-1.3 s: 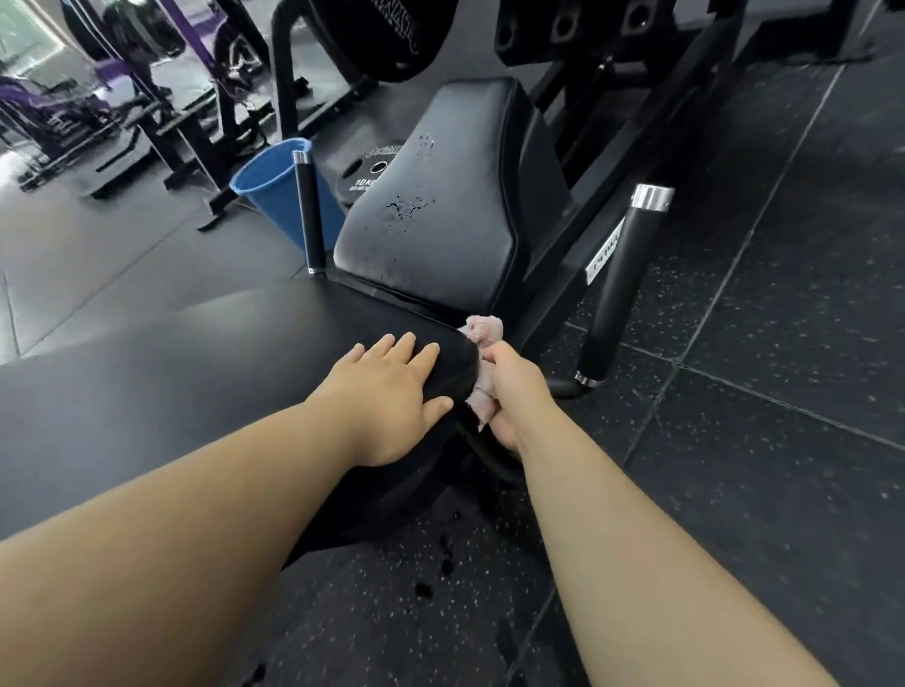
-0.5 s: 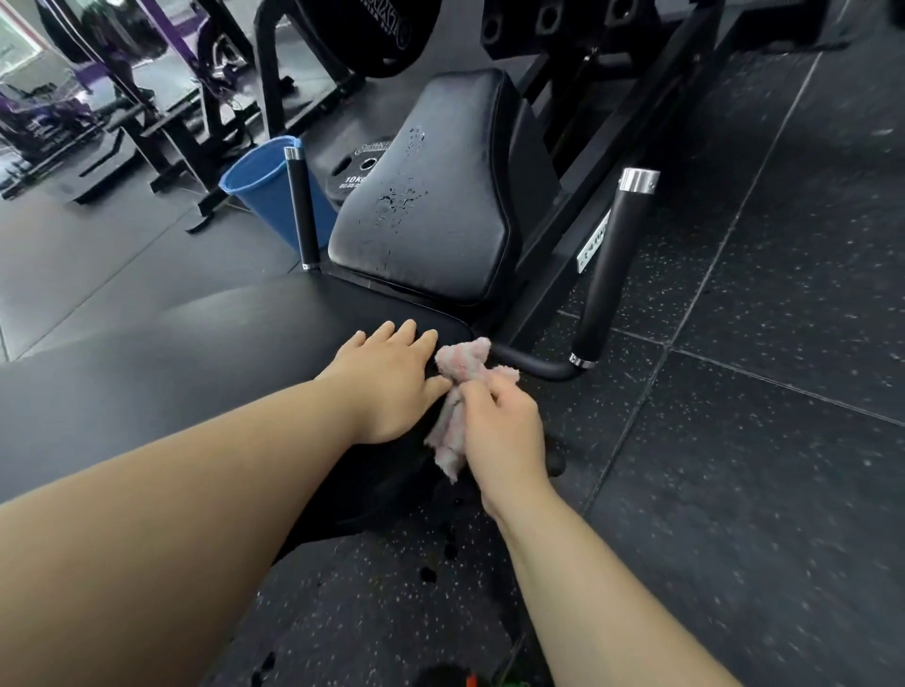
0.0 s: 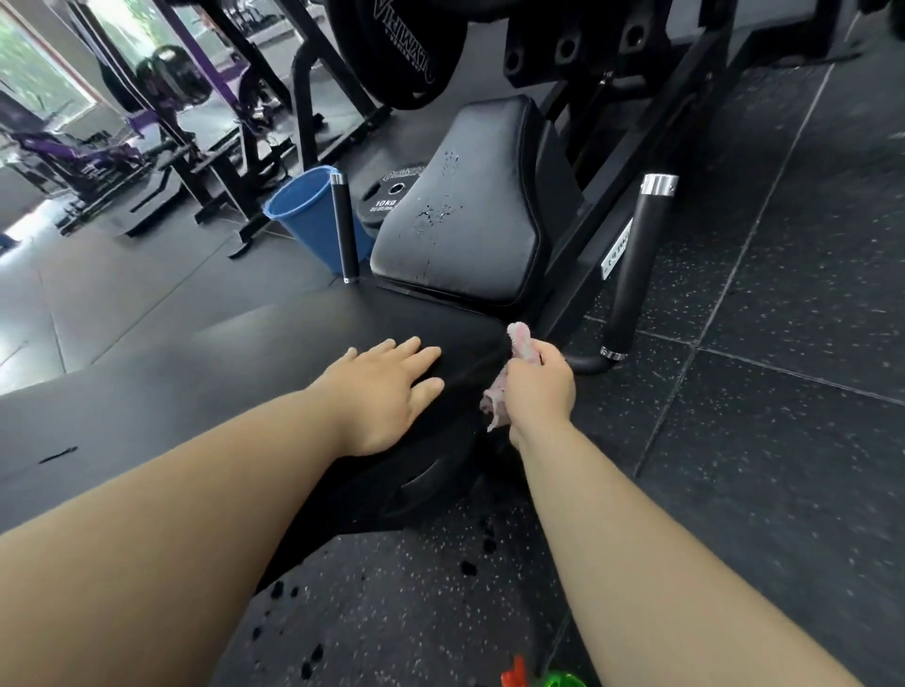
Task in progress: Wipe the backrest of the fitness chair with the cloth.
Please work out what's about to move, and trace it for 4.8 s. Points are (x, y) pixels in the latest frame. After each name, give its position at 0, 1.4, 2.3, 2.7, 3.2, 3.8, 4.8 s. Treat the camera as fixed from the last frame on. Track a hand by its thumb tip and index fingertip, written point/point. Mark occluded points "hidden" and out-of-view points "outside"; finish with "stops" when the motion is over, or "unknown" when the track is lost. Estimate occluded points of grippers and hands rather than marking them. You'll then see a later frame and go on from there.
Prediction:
pink and grey striped cloth: (506, 375) (490, 403) (380, 491) (436, 447) (450, 438) (387, 481) (314, 512)
left hand: (436, 378)/(435, 340) (415, 397)/(425, 352) (397, 371)/(416, 363) (304, 430)/(322, 387) (266, 439)/(328, 394) (219, 448)/(275, 425) (217, 429)/(263, 403)
right hand: (524, 340)/(508, 345) (518, 351)/(486, 377) (394, 452)/(381, 474) (446, 429)/(431, 460) (456, 445)/(458, 422) (417, 487)/(411, 469) (331, 508)/(308, 497)

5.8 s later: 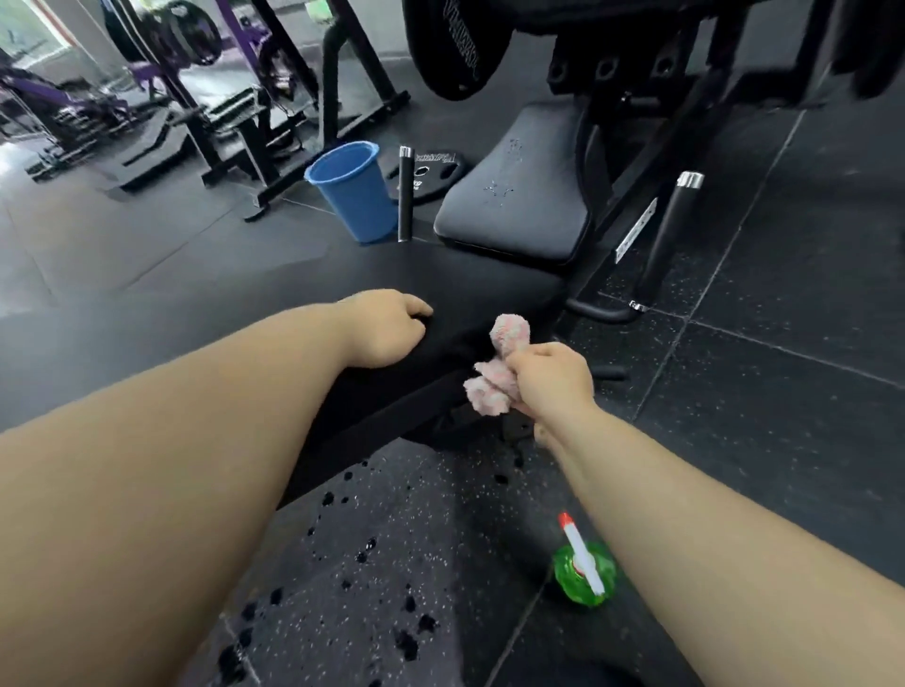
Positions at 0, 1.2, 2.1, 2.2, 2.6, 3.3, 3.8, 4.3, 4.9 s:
pink and grey striped cloth: (498, 368) (362, 410) (316, 449) (254, 490) (396, 381) (370, 392) (146, 597) outside outside
left hand: (417, 322)/(435, 307) (283, 347)/(338, 319) (301, 443)/(283, 449) (236, 502)/(218, 499) (366, 392)/(367, 391) (347, 407)/(342, 403) (124, 597)/(152, 571) (2, 625)/outside outside
right hand: (514, 337)/(503, 360) (374, 415)/(350, 404) (433, 400)/(394, 406) (431, 405)/(395, 406) (433, 391)/(358, 432) (496, 380)/(488, 389) (299, 298)/(284, 314) (191, 372)/(169, 385) (204, 371)/(176, 383)

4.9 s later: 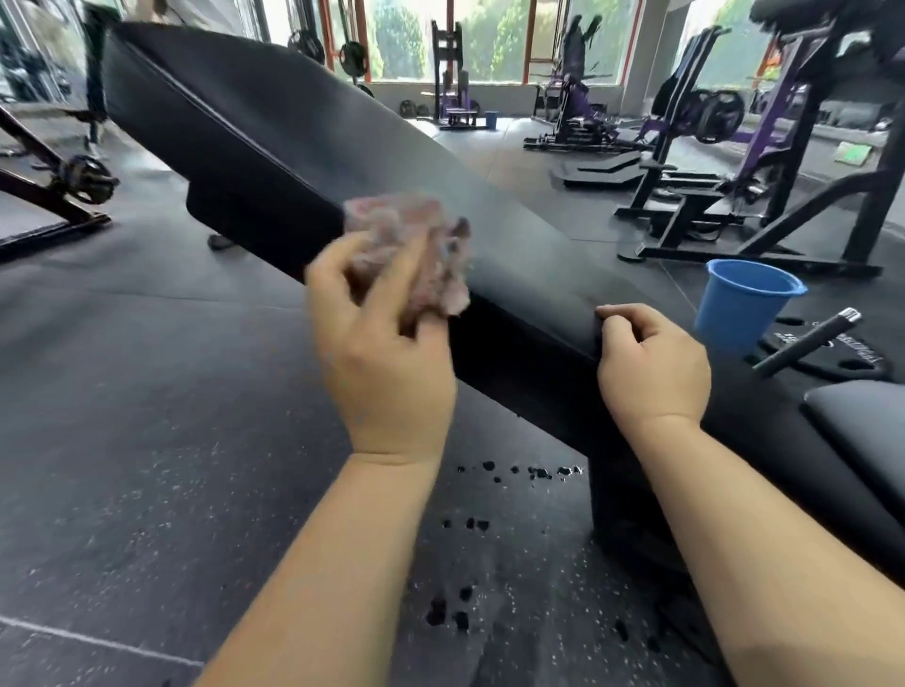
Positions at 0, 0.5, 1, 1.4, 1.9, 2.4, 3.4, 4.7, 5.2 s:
pink and grey striped cloth: (413, 255) (450, 320) (460, 341) (331, 321) (323, 314) (465, 363) (435, 388) (396, 332) (287, 231)
left hand: (411, 298)/(415, 238) (433, 350)/(453, 308) (464, 375)/(460, 316) (334, 319)/(280, 286) (304, 299)/(280, 271) (451, 369)/(465, 339) (424, 378)/(419, 357) (379, 319)/(386, 317) (315, 261)/(319, 229)
right hand: (620, 320)/(593, 311) (619, 320)/(594, 315) (490, 229)/(465, 233) (492, 237)/(469, 234) (491, 231)/(468, 232) (510, 221)/(474, 246) (545, 272)/(517, 275) (407, 184)/(392, 189) (315, 117)/(301, 116)

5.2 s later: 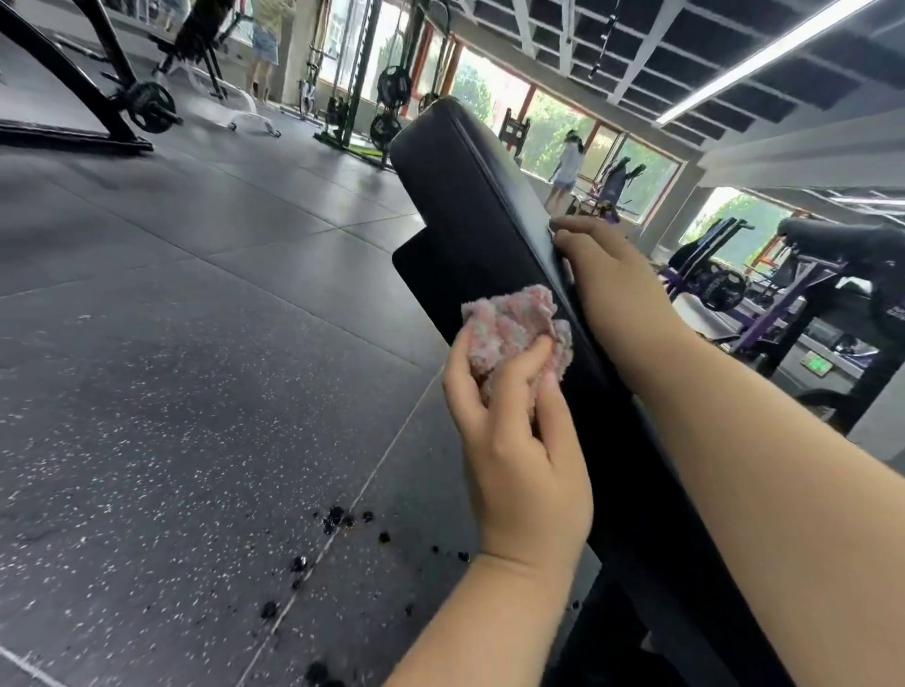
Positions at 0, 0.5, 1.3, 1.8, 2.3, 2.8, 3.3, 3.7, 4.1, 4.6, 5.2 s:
pink and grey striped cloth: (515, 333) (492, 299) (472, 232) (516, 333) (497, 291) (512, 336) (455, 292) (501, 385) (429, 251) (398, 197) (399, 181)
left hand: (538, 375)/(544, 343) (502, 342)/(514, 312) (466, 285)/(489, 216) (508, 367)/(528, 324) (512, 367)/(551, 300) (478, 366)/(509, 313) (454, 293)/(452, 246) (492, 366)/(518, 359) (426, 255)/(445, 231) (385, 180)/(393, 129) (411, 175)/(438, 169)
right hand: (558, 232)/(540, 222) (560, 234)/(538, 221) (562, 234)/(542, 219) (561, 237)/(541, 222) (562, 238)/(541, 222) (559, 239)/(536, 224) (531, 188)/(510, 188) (534, 215)/(523, 198) (522, 218)/(517, 198) (533, 210)/(522, 187) (480, 98)/(475, 132)

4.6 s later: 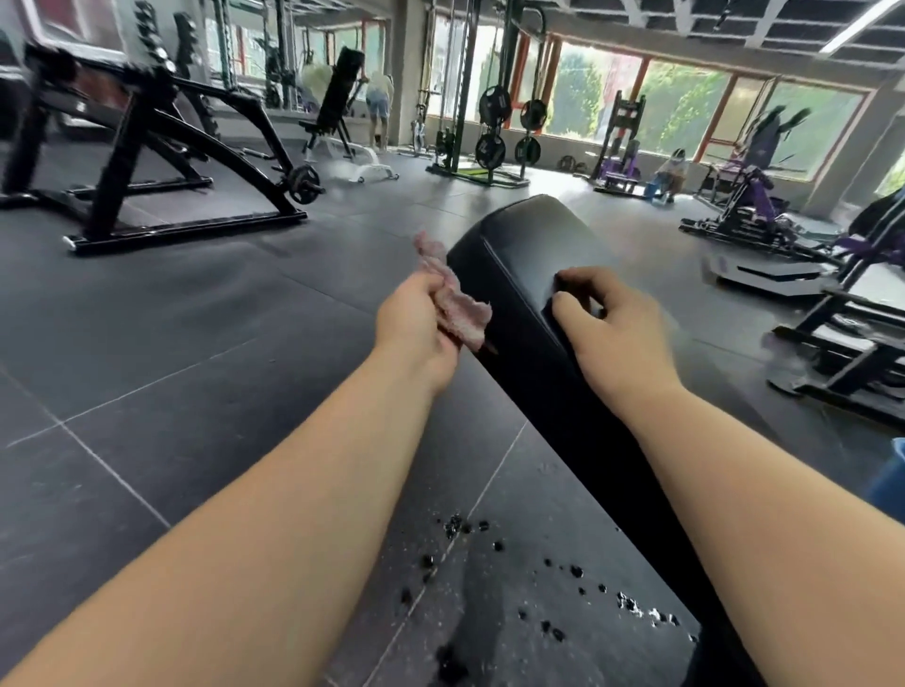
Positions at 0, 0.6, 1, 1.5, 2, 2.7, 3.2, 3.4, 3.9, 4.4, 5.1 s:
pink and grey striped cloth: (452, 297) (463, 267) (455, 261) (473, 267) (447, 262) (425, 275) (447, 278) (438, 289) (473, 330) (524, 459) (442, 283)
left hand: (443, 286)/(443, 254) (472, 261)/(492, 254) (465, 272)/(453, 257) (486, 277)/(489, 263) (457, 274)/(458, 254) (425, 285)/(433, 282) (452, 285)/(443, 278) (436, 302)/(431, 287) (486, 342)/(472, 306) (505, 479)/(525, 444) (454, 313)/(415, 273)
right hand: (556, 294)/(549, 274) (510, 209)/(516, 224) (512, 215)/(521, 214) (514, 214)/(514, 215) (511, 214)/(515, 213) (507, 214)/(514, 216) (553, 280)/(559, 263) (552, 279)/(559, 265) (610, 343)/(605, 316) (629, 360)/(621, 342) (646, 376)/(638, 381)

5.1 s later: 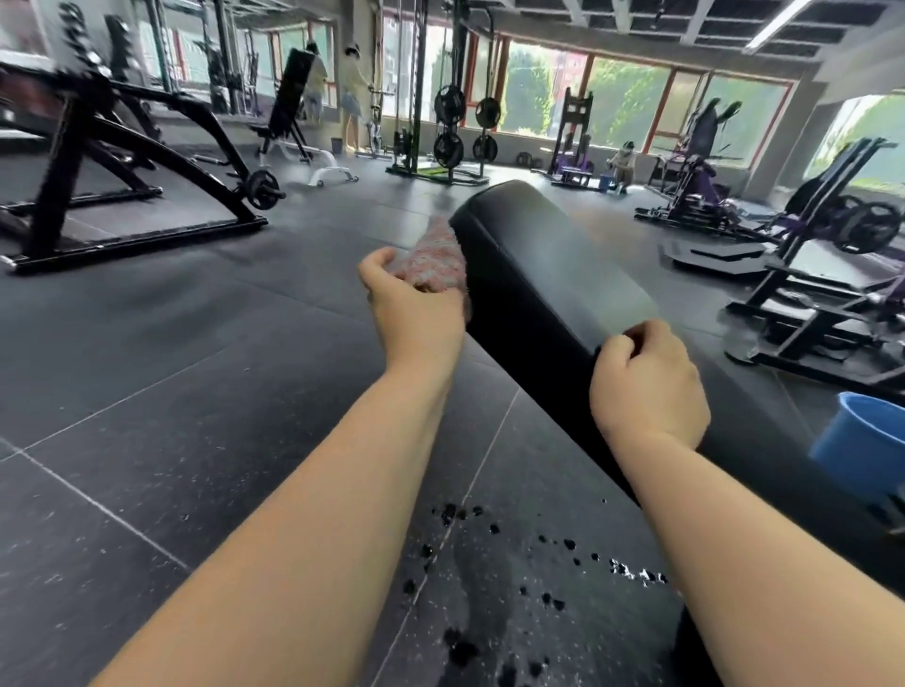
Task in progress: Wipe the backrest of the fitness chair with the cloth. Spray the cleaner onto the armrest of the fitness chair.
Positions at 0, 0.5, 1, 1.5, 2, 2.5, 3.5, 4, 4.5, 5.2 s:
pink and grey striped cloth: (434, 265) (471, 287) (497, 288) (653, 501) outside outside (665, 650) (425, 477) (397, 549) (452, 663)
green spray bottle: hidden hidden hidden outside outside outside outside (511, 606) (426, 630) outside
left hand: (448, 293)/(408, 256) (483, 324)/(468, 289) (524, 338)/(501, 280) (649, 538)/(658, 489) outside outside (699, 680)/(679, 637) (462, 480)/(448, 451) (399, 564)/(425, 534) (460, 654)/(466, 657)
right hand: (630, 337)/(622, 344) (630, 341)/(622, 346) (729, 427)/(698, 407) (734, 455)/(719, 417) outside outside outside (520, 467)/(536, 490) (452, 528)/(470, 550) outside

